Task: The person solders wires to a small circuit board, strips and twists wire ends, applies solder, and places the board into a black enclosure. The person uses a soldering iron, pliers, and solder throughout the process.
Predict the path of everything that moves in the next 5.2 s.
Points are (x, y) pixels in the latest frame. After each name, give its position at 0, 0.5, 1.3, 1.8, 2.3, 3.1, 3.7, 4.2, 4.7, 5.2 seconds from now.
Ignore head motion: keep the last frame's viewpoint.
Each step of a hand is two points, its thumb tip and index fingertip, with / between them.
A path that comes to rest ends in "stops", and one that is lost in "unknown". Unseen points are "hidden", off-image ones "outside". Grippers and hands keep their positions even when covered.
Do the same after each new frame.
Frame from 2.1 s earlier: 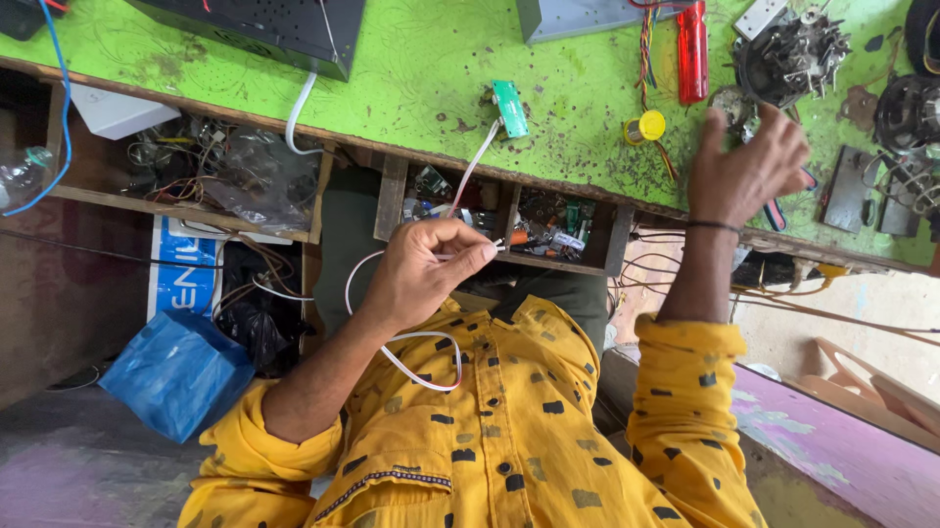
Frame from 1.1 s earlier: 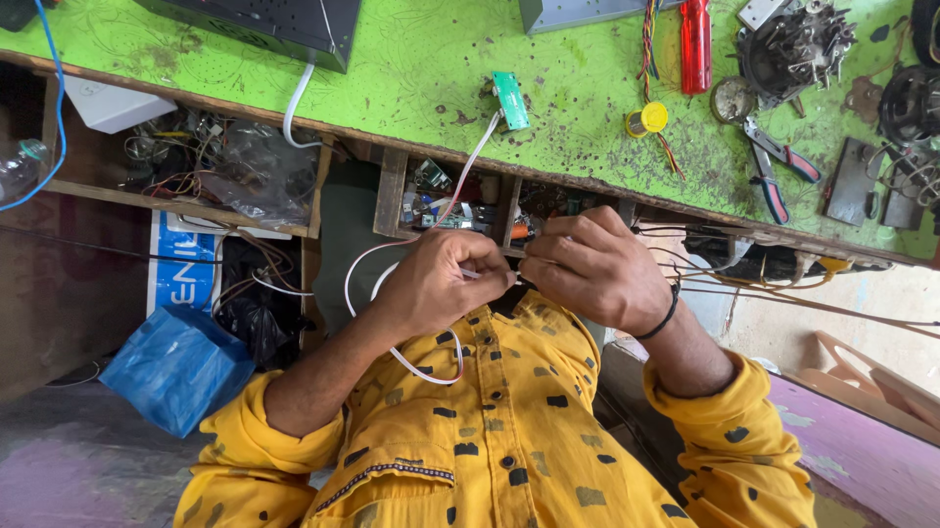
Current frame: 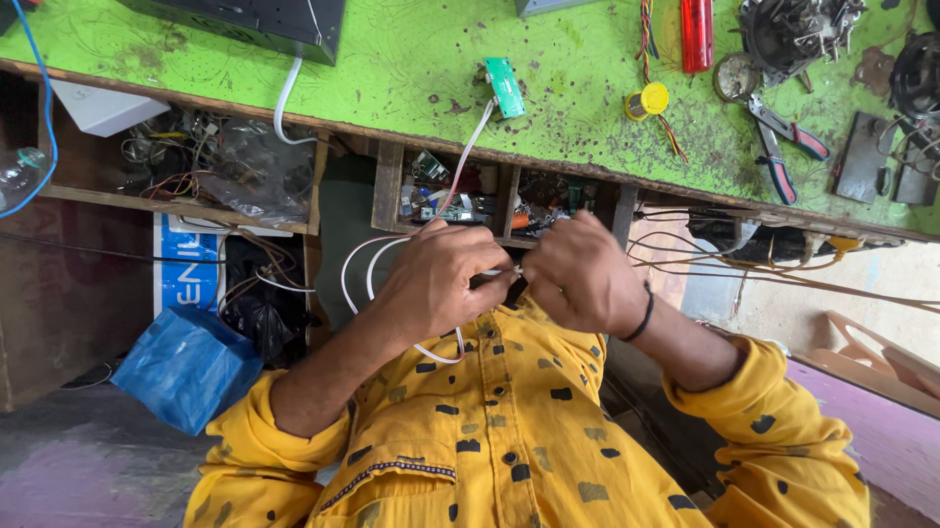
white two-core wire: (345, 279) (342, 281) (343, 284) (345, 281) (347, 280) (344, 281) (345, 282) (395, 342) (392, 333) (347, 290)
round metal flux tin: (736, 76) (736, 76) (736, 76) (736, 76) (736, 76) (736, 76) (736, 76) (738, 80) (835, 107) (519, 242)
left hand: (507, 285)/(499, 276) (500, 280)/(493, 270) (507, 265)/(498, 252) (510, 265)/(499, 252) (509, 263)/(497, 251) (505, 252)/(493, 250) (499, 260)/(493, 259) (473, 246)/(461, 245) (474, 228)/(467, 227) (494, 244)/(475, 244)
right hand: (538, 277)/(536, 277) (529, 273)/(522, 257) (524, 267)/(531, 257) (524, 266)/(534, 251) (535, 261)/(535, 254) (518, 260)/(533, 251) (544, 252)/(550, 258) (708, 89)/(764, 90) (791, 118)/(870, 89) (506, 276)/(544, 214)

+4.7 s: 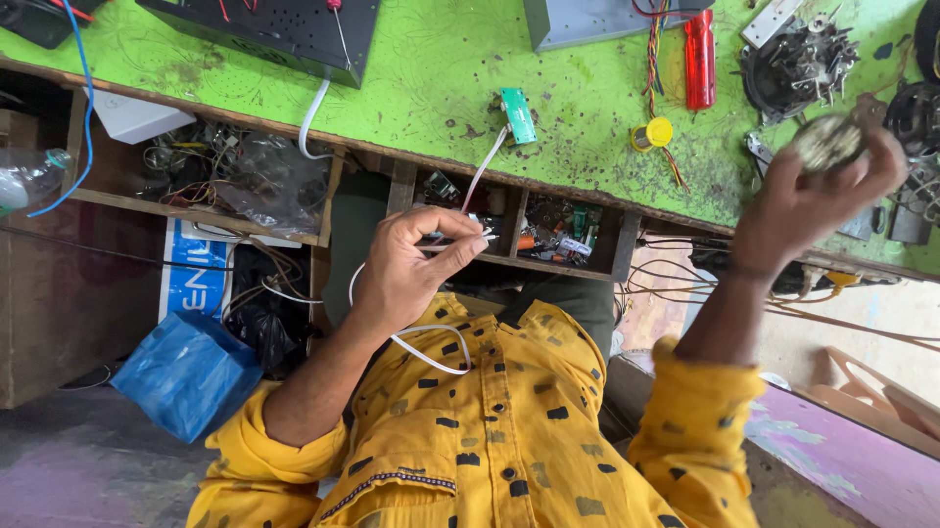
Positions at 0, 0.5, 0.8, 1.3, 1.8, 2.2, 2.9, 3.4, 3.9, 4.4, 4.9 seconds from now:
white two-core wire: (397, 340) (357, 295) (353, 296) (349, 297) (348, 297) (349, 297) (346, 300) stops
round metal flux tin: (827, 145) (524, 256) (520, 264) (513, 267) (512, 267) (530, 252) (520, 261) (520, 262) (520, 265) (521, 267) (728, 168)
left hand: (481, 243)/(474, 241) (500, 258)/(482, 258) (495, 258)/(481, 263) (493, 256)/(477, 263) (493, 255)/(477, 260) (492, 258)/(475, 262) (492, 265)/(473, 275) (492, 264)/(472, 272) (493, 265)/(475, 273) (493, 268)/(473, 275) (486, 268)/(480, 271)
right hand: (787, 154)/(860, 130) (510, 291)/(549, 233) (503, 302)/(545, 243) (498, 304)/(538, 246) (497, 305)/(535, 244) (518, 289)/(555, 235) (515, 292)/(544, 242) (517, 293)/(543, 243) (514, 295)/(538, 246) (517, 296)/(543, 245) (704, 170)/(757, 164)

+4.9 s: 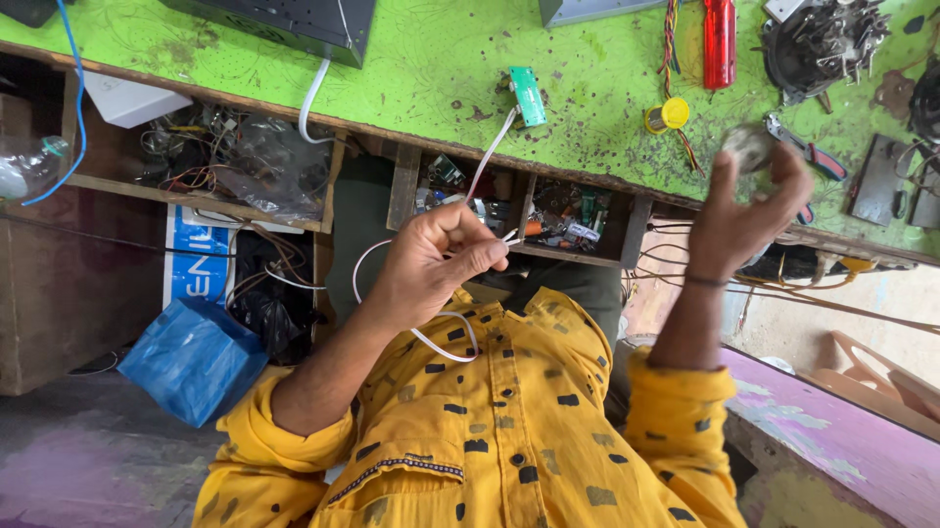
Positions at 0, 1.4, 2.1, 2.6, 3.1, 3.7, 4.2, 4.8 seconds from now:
white two-core wire: (355, 290) (359, 281) (402, 329) (446, 260) (466, 248) stops
small green circuit board: (526, 95) (526, 95) (531, 89) (560, 114) (543, 113) (542, 91) (538, 96) (534, 99)
round metal flux tin: (748, 148) (759, 115) stops
left hand: (498, 252)/(492, 254) (497, 241)/(492, 237) (473, 228)/(471, 225) (519, 129)/(519, 120) (528, 127)/(514, 130) (531, 131)/(510, 134) (521, 116)/(505, 118) (519, 106)/(512, 107)
right hand: (722, 150)/(778, 144) (748, 219)/(711, 228) (533, 141)/(540, 44) (548, 153)/(569, 77) (547, 155)/(555, 78) (538, 144)/(541, 123) (581, 120)/(579, 112) (635, 157)/(625, 156)

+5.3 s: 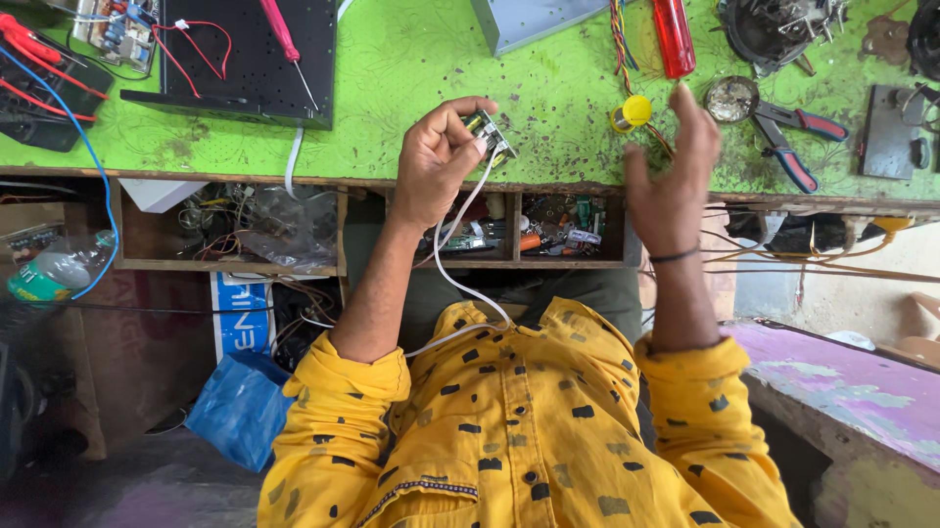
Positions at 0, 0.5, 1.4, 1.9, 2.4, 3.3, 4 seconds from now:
yellow solder spool: (632, 113) (597, 110) stops
right hand: (638, 143)/(680, 94) (583, 136)/(634, 84) outside unknown

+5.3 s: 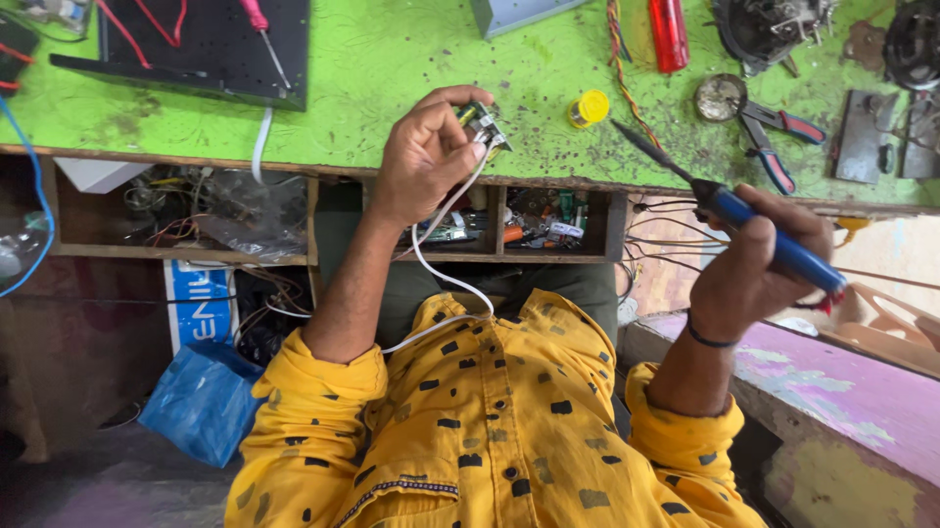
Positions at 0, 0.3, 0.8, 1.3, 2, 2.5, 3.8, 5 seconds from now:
blue-handled soldering iron: (730, 208) (631, 236) (608, 224) (606, 221) (604, 219) (601, 217) (813, 136) (598, 229)
left hand: (475, 148)/(458, 154) (476, 149)/(458, 155) (474, 149)/(454, 155) (473, 148)/(456, 154) (475, 148)/(455, 154) (475, 150)/(455, 156) (477, 137)/(476, 140) (470, 138)/(456, 152)
right hand: (765, 221)/(781, 207) (650, 270)/(676, 238) (616, 253)/(640, 225) (613, 249)/(636, 221) (614, 248)/(636, 223) (612, 246)/(632, 222) (732, 147)/(750, 144) (609, 269)/(629, 239)

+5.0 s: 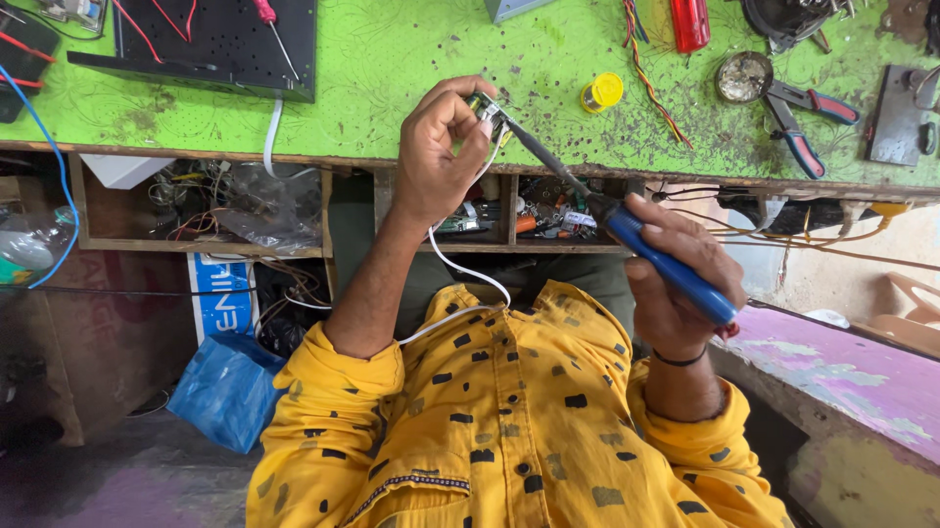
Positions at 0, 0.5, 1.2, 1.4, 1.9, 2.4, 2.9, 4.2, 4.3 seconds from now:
blue-handled soldering iron: (617, 220) (612, 217) (608, 207) (608, 207) (607, 207) (610, 211) (610, 211) (817, 155) (813, 154)
right hand: (628, 262)/(649, 231) (618, 252)/(638, 221) (616, 239)/(631, 212) (614, 237)/(632, 210) (613, 237)/(628, 214) (617, 245)/(634, 217) (617, 244)/(637, 216) (845, 170)/(861, 162) (836, 167)/(852, 159)

